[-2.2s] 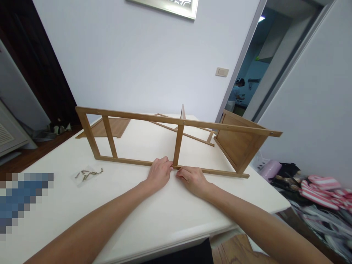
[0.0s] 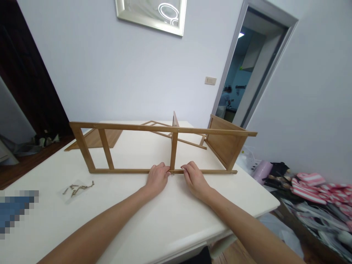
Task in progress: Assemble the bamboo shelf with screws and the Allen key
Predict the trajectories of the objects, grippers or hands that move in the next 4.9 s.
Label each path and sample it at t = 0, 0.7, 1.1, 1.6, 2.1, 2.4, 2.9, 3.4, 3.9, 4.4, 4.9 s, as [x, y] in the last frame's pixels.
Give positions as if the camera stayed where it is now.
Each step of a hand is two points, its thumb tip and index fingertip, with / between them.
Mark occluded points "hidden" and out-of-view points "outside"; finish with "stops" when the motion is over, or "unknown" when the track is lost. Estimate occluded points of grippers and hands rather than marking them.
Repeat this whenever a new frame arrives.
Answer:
bamboo side frame with attached shelves: [174, 150] [178, 152] [180, 153] [181, 148] [180, 146] [181, 147] stops
small metal Allen key: [181, 169] [181, 181] stops
left hand: [168, 171]/[169, 175] [170, 174]/[171, 176] [172, 175]/[172, 178] [174, 173]/[174, 173] [174, 173]/[175, 169] [175, 173]/[175, 170] [176, 173]/[176, 171] [176, 174]/[176, 173] stops
right hand: [186, 170]/[181, 169] [190, 182]/[183, 181] [188, 185]/[184, 186] [187, 183]/[187, 188] [187, 184]/[187, 187] [187, 184]/[186, 189] [187, 183]/[187, 189] [188, 185]/[186, 192] [184, 182]/[183, 184] [182, 189]/[178, 184] [183, 188]/[177, 185]

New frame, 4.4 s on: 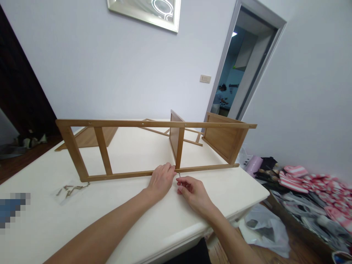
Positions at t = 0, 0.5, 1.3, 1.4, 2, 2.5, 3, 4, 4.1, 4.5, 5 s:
right hand: [180, 185]/[176, 181] [181, 184]/[176, 181] [183, 183]/[182, 187] [183, 183]/[182, 184] [182, 185]/[178, 182] [183, 184]/[177, 178] [183, 183]/[181, 185] [181, 184]/[178, 180] [183, 183]/[179, 179] [182, 184]/[181, 187] [183, 185]/[176, 184]

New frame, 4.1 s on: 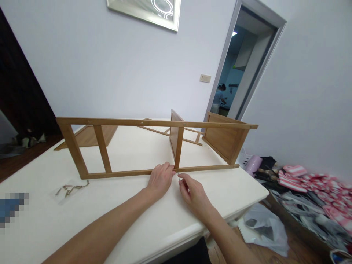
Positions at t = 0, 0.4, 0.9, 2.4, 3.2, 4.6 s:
right hand: [182, 182]/[178, 178] [182, 183]/[181, 186] [182, 185]/[175, 183] [181, 183]/[176, 182] [179, 181]/[177, 179] [182, 183]/[179, 183]

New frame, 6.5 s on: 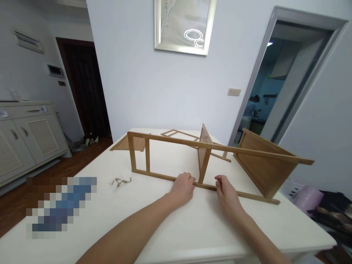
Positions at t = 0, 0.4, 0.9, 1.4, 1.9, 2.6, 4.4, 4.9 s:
bamboo side frame with attached shelves: [205, 165] [205, 165] [210, 172] [210, 169] [209, 168] [208, 169] hidden hidden
left hand: [193, 184]/[195, 183] [191, 182]/[192, 184] [195, 189]/[198, 191] [194, 185]/[193, 185] [177, 181]/[172, 185] [153, 168]/[152, 168] unknown
right hand: [218, 181]/[216, 180] [219, 181]/[217, 183] [219, 184]/[220, 191] [217, 183]/[220, 191] [215, 182]/[219, 188] [245, 189]/[246, 191] unknown

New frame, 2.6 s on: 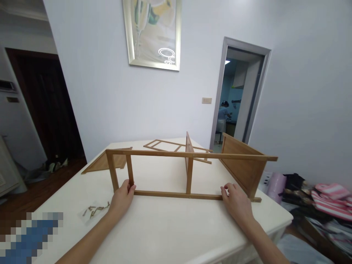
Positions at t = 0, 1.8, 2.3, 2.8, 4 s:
bamboo side frame with attached shelves: [190, 175] hidden hidden [191, 181] [187, 166]
bamboo ladder-style side frame: [178, 148] hidden hidden [166, 146] [166, 146]

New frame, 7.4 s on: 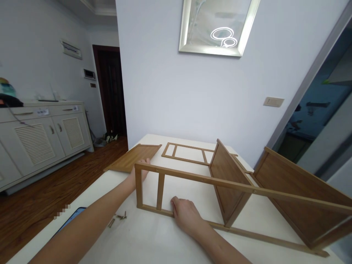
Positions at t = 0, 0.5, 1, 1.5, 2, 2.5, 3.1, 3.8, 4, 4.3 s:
bamboo side frame with attached shelves: [239, 208] [238, 208] [237, 209] [237, 209] [237, 209] [237, 209] [237, 209] [248, 212] stops
bamboo shelf panel: hidden [141, 152] [143, 159] [156, 162] [165, 168] [171, 167] [171, 168] [166, 177] [164, 180] [165, 182]
right hand: [176, 204]/[175, 208] [175, 203]/[175, 207] [174, 199]/[171, 198] [174, 198]/[171, 196] [172, 200]/[169, 196] [164, 193]/[165, 181] [166, 190]/[165, 185] [171, 199]/[170, 193] [172, 202]/[169, 197] [172, 206]/[169, 199]

